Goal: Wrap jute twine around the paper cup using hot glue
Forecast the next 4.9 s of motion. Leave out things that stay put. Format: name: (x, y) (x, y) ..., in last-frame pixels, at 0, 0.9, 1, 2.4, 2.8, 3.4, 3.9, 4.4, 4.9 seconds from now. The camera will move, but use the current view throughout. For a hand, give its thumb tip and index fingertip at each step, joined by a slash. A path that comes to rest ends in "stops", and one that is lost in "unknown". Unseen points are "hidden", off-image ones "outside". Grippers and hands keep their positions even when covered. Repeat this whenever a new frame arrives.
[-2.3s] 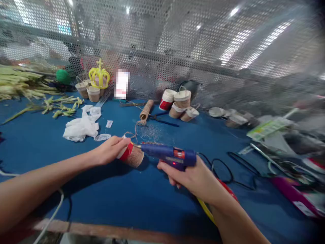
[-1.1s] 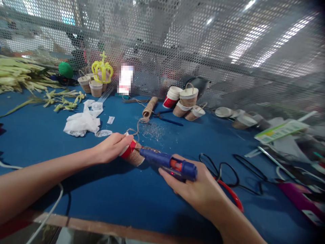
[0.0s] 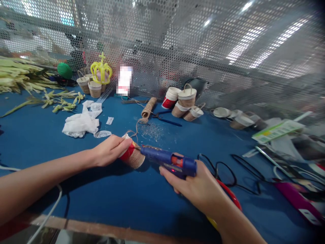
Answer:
blue hot glue gun: (170, 161) (172, 160) (171, 159) (172, 158) (167, 168) (169, 162) (170, 157) (172, 145) (176, 129)
left hand: (146, 140)/(143, 158) (145, 143)/(134, 159) (145, 143)/(133, 158) (143, 146)/(131, 157) (144, 140)/(148, 156) (145, 140)/(146, 158) (145, 143)/(133, 157) stops

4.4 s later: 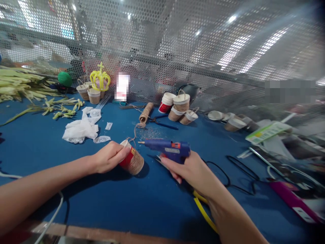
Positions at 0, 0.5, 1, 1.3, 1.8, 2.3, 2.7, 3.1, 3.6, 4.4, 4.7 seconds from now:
red paper cup partly wrapped in twine: (131, 159) (130, 158) (132, 161) (130, 162) (125, 148) (134, 168) (135, 170) (135, 169) (135, 168) (132, 144) (134, 146)
blue hot glue gun: (169, 148) (173, 133) (174, 139) stops
jute twine strand: (135, 134) (135, 134) (135, 134) (133, 129) (133, 135) (145, 150) (144, 150) (142, 147) (139, 140) (138, 130) (137, 131)
left hand: (143, 150)/(131, 162) (143, 150)/(131, 161) (143, 153)/(134, 165) (144, 157)/(143, 167) (148, 161)/(143, 167) (150, 145)/(145, 164) (149, 148)/(141, 167) (147, 151)/(137, 170) (145, 151)/(135, 170) (145, 153)/(150, 141) (146, 157)/(154, 146)
right hand: (173, 158)/(179, 166) (184, 136)/(190, 143) (141, 145)/(140, 145) (137, 150)/(137, 148) (142, 150)/(149, 156) (160, 138)/(162, 147) (157, 140)/(160, 148) (154, 142)/(157, 151) (149, 145)/(154, 153) (149, 150)/(153, 137) (146, 155)/(153, 138)

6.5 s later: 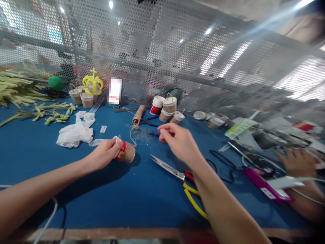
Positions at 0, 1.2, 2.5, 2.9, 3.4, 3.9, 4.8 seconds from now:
blue hot glue gun: (155, 134) (159, 154) (155, 162) (157, 161) (159, 156) stops
left hand: (137, 142)/(136, 152) (137, 141)/(139, 152) (138, 145)/(140, 153) (138, 143)/(139, 155) (138, 144)/(137, 157) (137, 145)/(134, 158) (137, 145)/(135, 158)
right hand: (173, 132)/(170, 133) (163, 161)/(171, 168) (162, 165)/(164, 171) (162, 163)/(166, 168) (163, 162)/(172, 170) stops

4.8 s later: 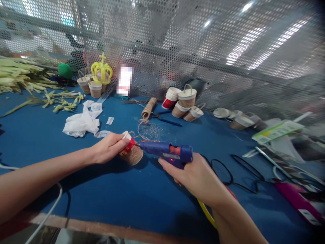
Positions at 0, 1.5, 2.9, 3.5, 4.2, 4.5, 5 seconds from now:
red paper cup partly wrapped in twine: (131, 150) (132, 151) (131, 149) (132, 150) (131, 148) (132, 149) (138, 160)
blue hot glue gun: (168, 152) (167, 150) (161, 164) (167, 148) (182, 125) (177, 132) (180, 136)
left hand: (144, 140)/(140, 153) (145, 141)/(143, 154) (145, 138)/(151, 150) (144, 140)/(141, 154) (144, 137)/(143, 151) (145, 139)/(138, 153) (149, 158)/(142, 170)
right hand: (172, 160)/(184, 173) (173, 158)/(189, 173) (170, 169)/(173, 176) (172, 156)/(189, 173) (193, 130)/(195, 138) (190, 132)/(194, 141) (162, 126)/(140, 142)

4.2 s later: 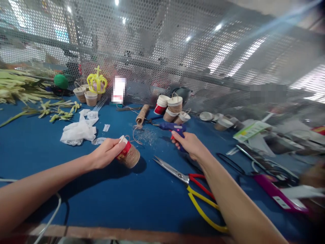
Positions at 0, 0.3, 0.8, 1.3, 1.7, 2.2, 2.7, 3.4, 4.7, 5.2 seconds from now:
red paper cup partly wrapped in twine: (128, 153) (129, 154) (136, 163) (135, 171) (134, 165) (133, 162) (134, 165) (134, 166) (132, 149) (132, 149)
blue hot glue gun: (174, 130) (169, 137) (172, 140) stops
jute twine strand: (134, 136) (134, 136) (134, 136) (139, 137) (139, 150) (141, 155) (140, 154) (139, 148) (137, 135) (137, 135)
left hand: (140, 142)/(139, 155) (141, 144)/(135, 158) (146, 161)/(139, 173) (148, 156)/(137, 171) (145, 154)/(144, 162) (145, 152)/(145, 159) (147, 154)/(147, 162) (148, 156)/(146, 164) (143, 143)/(148, 143) (142, 146)/(148, 146)
right hand: (183, 134)/(186, 141) (181, 136)/(185, 144) (156, 131)/(137, 147) (150, 157)/(140, 151) (154, 148)/(153, 152) (156, 150)/(156, 154) (156, 147)/(155, 151) (152, 149)/(153, 154) (146, 155)/(152, 139) (146, 153)/(151, 141)

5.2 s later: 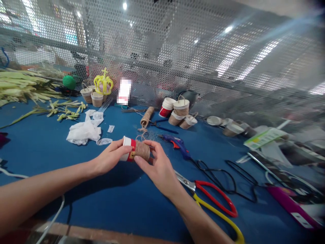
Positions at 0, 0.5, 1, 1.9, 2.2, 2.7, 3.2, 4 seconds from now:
red paper cup partly wrapped in twine: (136, 150) (132, 152) (129, 148) (132, 149) (131, 152) stops
blue hot glue gun: (177, 143) (177, 143) (177, 143) (175, 133) (176, 137) (165, 158) (163, 161) (162, 164)
left hand: (147, 148)/(152, 148) (145, 145)/(146, 150) (143, 139)/(143, 148) (145, 149)/(147, 151) (144, 147)/(147, 155) (141, 145)/(138, 157) (142, 145)/(141, 157) (143, 145)/(145, 156)
right hand: (150, 156)/(156, 143) (149, 157)/(151, 146) (176, 141)/(170, 141) (189, 144)/(189, 141) (178, 148)/(178, 152) (170, 165)/(180, 176) (170, 166)/(173, 173) (170, 168)/(172, 173)

